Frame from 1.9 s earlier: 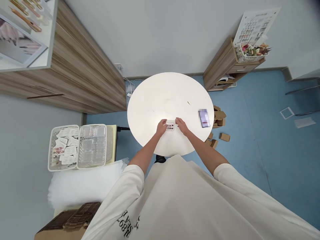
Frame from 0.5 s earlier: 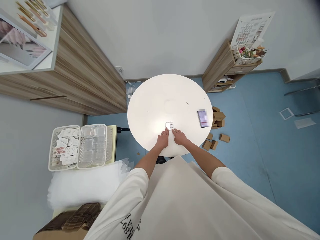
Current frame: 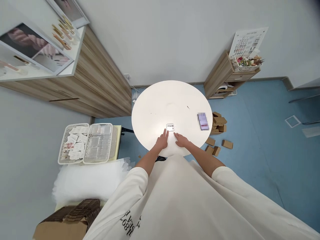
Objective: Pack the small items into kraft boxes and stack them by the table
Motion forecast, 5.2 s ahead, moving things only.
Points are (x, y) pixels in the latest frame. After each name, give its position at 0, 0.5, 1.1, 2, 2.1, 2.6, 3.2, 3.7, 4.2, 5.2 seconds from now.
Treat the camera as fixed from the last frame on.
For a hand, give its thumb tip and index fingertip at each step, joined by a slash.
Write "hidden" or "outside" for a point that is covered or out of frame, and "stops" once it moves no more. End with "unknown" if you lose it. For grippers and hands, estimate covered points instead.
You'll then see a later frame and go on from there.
translucent white foam wrap sheet: hidden hidden hidden hidden hidden (82, 188) (81, 188) (79, 189) (78, 191) (149, 152)
left hand: (165, 142)/(168, 131) (161, 148)/(160, 138) (143, 167)/(141, 157) (113, 206)/(111, 196) (113, 206)/(111, 196) (111, 206)/(111, 197) (111, 206)/(110, 196) (102, 204)/(105, 196) (97, 201)/(95, 193) (149, 157)/(148, 147)
right hand: (176, 142)/(175, 133) (174, 141)/(172, 135) (154, 158)/(152, 152) (116, 192)/(115, 186) (114, 192)/(113, 186) (109, 186)/(108, 182) (105, 186)/(105, 182) (105, 184)/(101, 183) (100, 183)/(101, 183) (161, 138)/(158, 135)

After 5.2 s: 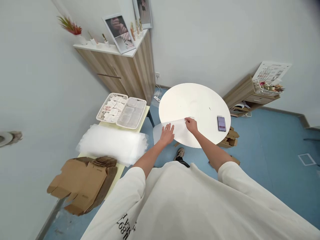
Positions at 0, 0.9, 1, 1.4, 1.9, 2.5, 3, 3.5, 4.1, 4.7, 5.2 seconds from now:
translucent white foam wrap sheet: (174, 130) (193, 120) (192, 120) (193, 118) (197, 119) (197, 120) (194, 119) (194, 120) (195, 119) stops
left hand: (173, 134)/(174, 125) (187, 130)/(188, 125) (186, 130)/(187, 125) (186, 125)/(188, 120) (187, 122)/(191, 117) (185, 121)/(186, 115) (194, 126)/(196, 121) (193, 127)/(195, 122) (192, 123)/(192, 121) (192, 129)/(193, 124) (196, 134)/(194, 126)
right hand: (187, 121)/(184, 119) (202, 126)/(198, 124) (201, 128)/(196, 125) (202, 130)/(200, 125) (203, 131)/(202, 127) (202, 132)/(201, 127) (198, 135)/(196, 131) (200, 136)/(198, 134) (201, 129)/(199, 130) (199, 127)/(197, 125) (200, 130)/(198, 129)

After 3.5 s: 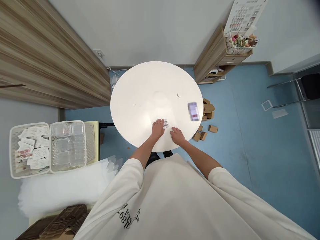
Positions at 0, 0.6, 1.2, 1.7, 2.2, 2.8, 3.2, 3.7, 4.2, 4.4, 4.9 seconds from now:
left hand: (163, 129)/(165, 121) (160, 127)/(160, 122) (162, 133)/(162, 126) (168, 137)/(164, 128) (157, 135)/(159, 132) (161, 130)/(164, 124) (161, 128)/(165, 122) (163, 132)/(164, 126) (160, 122)/(160, 124) (158, 119)/(158, 119) (160, 125)/(160, 115)
right hand: (173, 137)/(171, 134) (172, 130)/(170, 130) (170, 127)/(168, 124) (171, 131)/(169, 130) (171, 131)/(169, 131) (170, 120)/(171, 120) (171, 120)/(170, 117) (169, 131)/(165, 127) (165, 123)/(164, 121) (165, 120)/(165, 116) (166, 120)/(166, 113)

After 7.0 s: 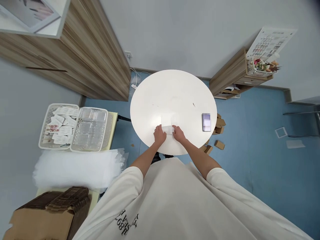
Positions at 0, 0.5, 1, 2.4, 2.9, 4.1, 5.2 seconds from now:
translucent white foam wrap sheet: (168, 127) (168, 126) (172, 123) (174, 123) (174, 123) (172, 126) (149, 116)
left hand: (164, 132)/(162, 125) (166, 131)/(163, 131) (172, 132)/(170, 129) (169, 135)/(175, 129) (172, 134)/(175, 128) (171, 135)/(169, 128) (149, 128)/(148, 120)
right hand: (174, 132)/(173, 126) (174, 133)/(173, 126) (174, 133)/(173, 126) (180, 137)/(174, 131) (180, 138)/(174, 131) (175, 127)/(174, 125) (153, 118)/(155, 117)

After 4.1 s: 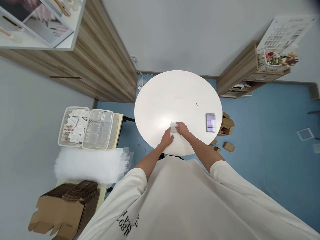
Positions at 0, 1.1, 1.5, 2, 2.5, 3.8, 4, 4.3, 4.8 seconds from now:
translucent white foam wrap sheet: (174, 127) (152, 117) (145, 114) stops
flat kraft cardboard box blank: (57, 215) (57, 215) (57, 215) (57, 215) (57, 215) (67, 204) (72, 199) (76, 195) (74, 197)
left hand: (172, 136)/(171, 128) (151, 129)/(150, 120) (143, 125)/(144, 116) (146, 124)/(147, 115) (147, 136)/(145, 125) (78, 217)/(71, 213) (79, 222)/(70, 220) (78, 225)/(72, 222) (74, 229)/(74, 222)
right hand: (177, 127)/(176, 125) (155, 119)/(157, 118) (147, 115)/(149, 114) (154, 119)/(154, 118) (161, 127)/(160, 126) (87, 203)/(85, 201) (79, 217)/(74, 216) (84, 210)/(81, 204) (82, 208)/(83, 205)

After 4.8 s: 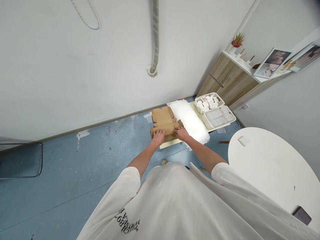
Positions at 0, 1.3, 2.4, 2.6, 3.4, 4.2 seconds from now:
flat kraft cardboard box blank: (165, 123) (202, 120) (260, 175) (257, 175) (251, 166) (254, 165)
left hand: (164, 137)/(166, 134) (194, 123)/(199, 121) (259, 179)/(266, 179) (256, 180)/(262, 179) (245, 167)/(254, 168) (253, 168)/(254, 168)
right hand: (176, 134)/(175, 133) (218, 124)/(213, 117) (267, 195)/(270, 188) (264, 192)/(266, 185) (257, 183)/(260, 176) (279, 175)/(276, 172)

